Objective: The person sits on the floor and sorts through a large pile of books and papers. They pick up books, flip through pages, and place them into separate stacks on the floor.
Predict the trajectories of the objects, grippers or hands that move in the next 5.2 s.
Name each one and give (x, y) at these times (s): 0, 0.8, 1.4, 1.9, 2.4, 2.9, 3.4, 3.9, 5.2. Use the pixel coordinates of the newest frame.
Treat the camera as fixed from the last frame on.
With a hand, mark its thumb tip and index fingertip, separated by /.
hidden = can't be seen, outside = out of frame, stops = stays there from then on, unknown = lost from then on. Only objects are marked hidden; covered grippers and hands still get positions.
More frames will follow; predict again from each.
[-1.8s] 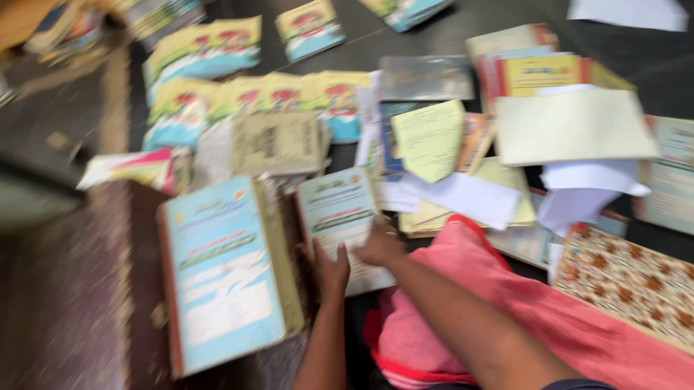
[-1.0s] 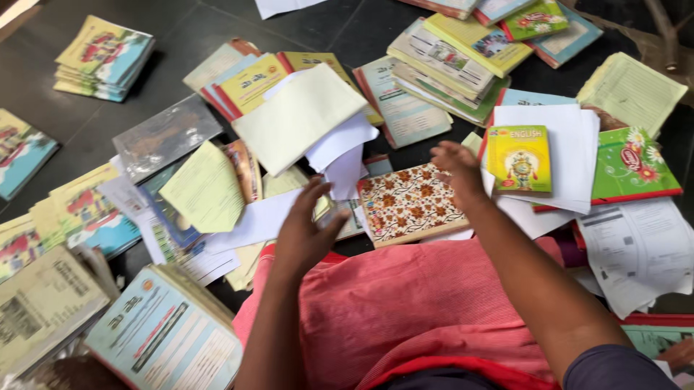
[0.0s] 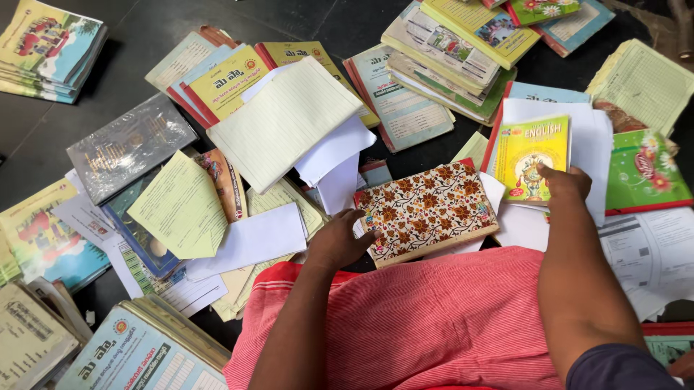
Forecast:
small yellow English book: (532, 159) (387, 203) (402, 213) (398, 218) (412, 166) (430, 144) (420, 135) stops
pale blue registers with red spines: (399, 97) (399, 97) (399, 97) (399, 97) (399, 97) (399, 97) (399, 97) (396, 90) (345, 43)
left hand: (380, 234)/(360, 211) (374, 209)/(371, 198) (373, 231)/(367, 214) (376, 237)/(368, 226) (359, 198)/(347, 195) (371, 209)/(357, 202) (375, 210)/(362, 203) (368, 202)/(360, 201) (360, 198)/(349, 183)
right hand: (536, 164)/(552, 166) (423, 188)/(427, 168) (411, 223)/(413, 202) (409, 226)/(404, 211) (440, 175)/(425, 167) (440, 159)/(452, 148) (374, 150)/(380, 120) (386, 136)/(385, 117) (400, 105)/(380, 78)

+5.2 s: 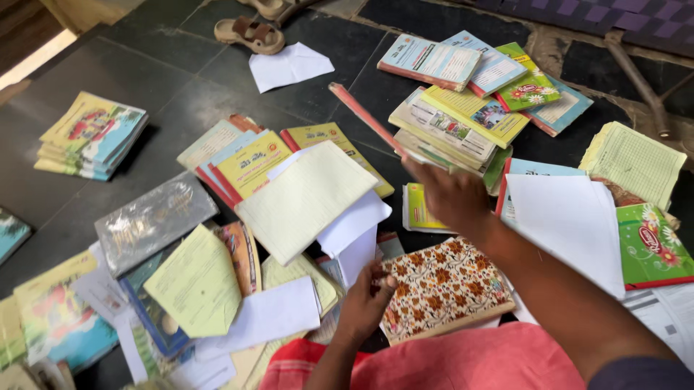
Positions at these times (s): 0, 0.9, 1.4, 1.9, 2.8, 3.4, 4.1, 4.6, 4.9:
pale blue registers with red spines: (374, 125) (434, 265) (425, 260) (427, 264) (161, 248) (250, 226) (357, 257) stops
cream lined paper sheets: (307, 200) (307, 200) (307, 200) (307, 200) (307, 200) (333, 174) (450, 223) stops
left hand: (391, 276)/(378, 258) (388, 289)/(377, 276) (382, 288)/(372, 272) (374, 292)/(363, 285) (220, 296)/(217, 292) (250, 267)/(254, 259) (368, 293)/(338, 260) (405, 317)/(413, 287) (409, 317)/(414, 298)
right hand: (431, 186)/(412, 162) (444, 272)/(444, 263) (438, 281)/(445, 276) (439, 281)/(446, 271) (362, 210)/(352, 190) (362, 175)/(366, 176) (458, 256)/(456, 255) (470, 252)/(463, 253) (471, 252)/(465, 253)

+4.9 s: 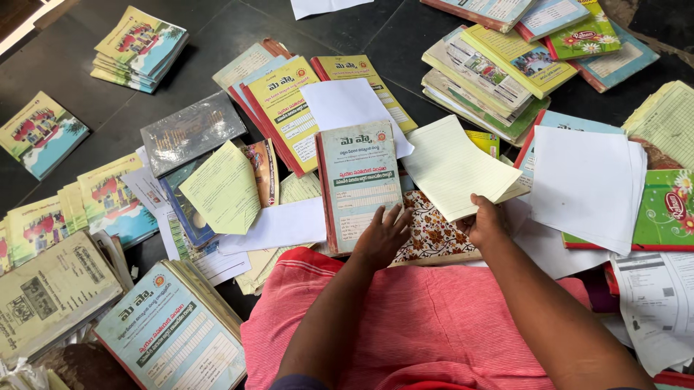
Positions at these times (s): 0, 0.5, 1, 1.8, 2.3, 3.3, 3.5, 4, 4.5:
pale blue registers with red spines: (362, 186) (357, 187) (347, 180) (341, 184) (355, 187) (411, 153) (425, 176) (424, 188) (433, 189)
cream lined paper sheets: (458, 167) (459, 170) (472, 157) (376, 179) hidden hidden hidden hidden hidden
left hand: (402, 244)/(410, 229) (405, 242)/(406, 235) (402, 227)/(403, 211) (356, 218)/(352, 178) (385, 222)/(367, 190) (363, 187)/(363, 168) (378, 201)/(372, 177) (379, 214)/(370, 199) (382, 215)/(374, 199)
right hand: (474, 195)/(469, 198) (474, 199)/(470, 200) (487, 187)/(495, 178) (364, 227)/(353, 223) (375, 264)/(378, 265) (430, 183)/(447, 159) (440, 199)/(460, 180) (424, 217)/(430, 204) (430, 217)/(436, 212)

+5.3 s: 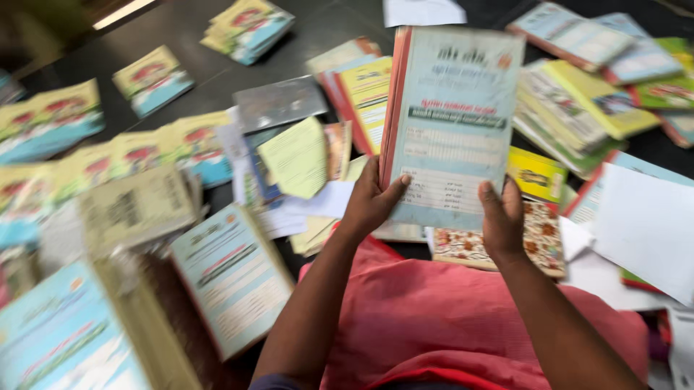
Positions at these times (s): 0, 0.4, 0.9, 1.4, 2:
pale blue registers with red spines: (451, 128) (249, 169) (219, 275) (225, 270) (236, 271)
left hand: (405, 177)/(394, 157) (230, 246)/(209, 221) (219, 286)/(187, 282) (228, 276)/(189, 283) (228, 272)/(194, 284)
right hand: (486, 186)/(483, 170) (318, 215)/(316, 198) (229, 262)/(237, 234) (242, 279)/(252, 270) (252, 276)/(275, 262)

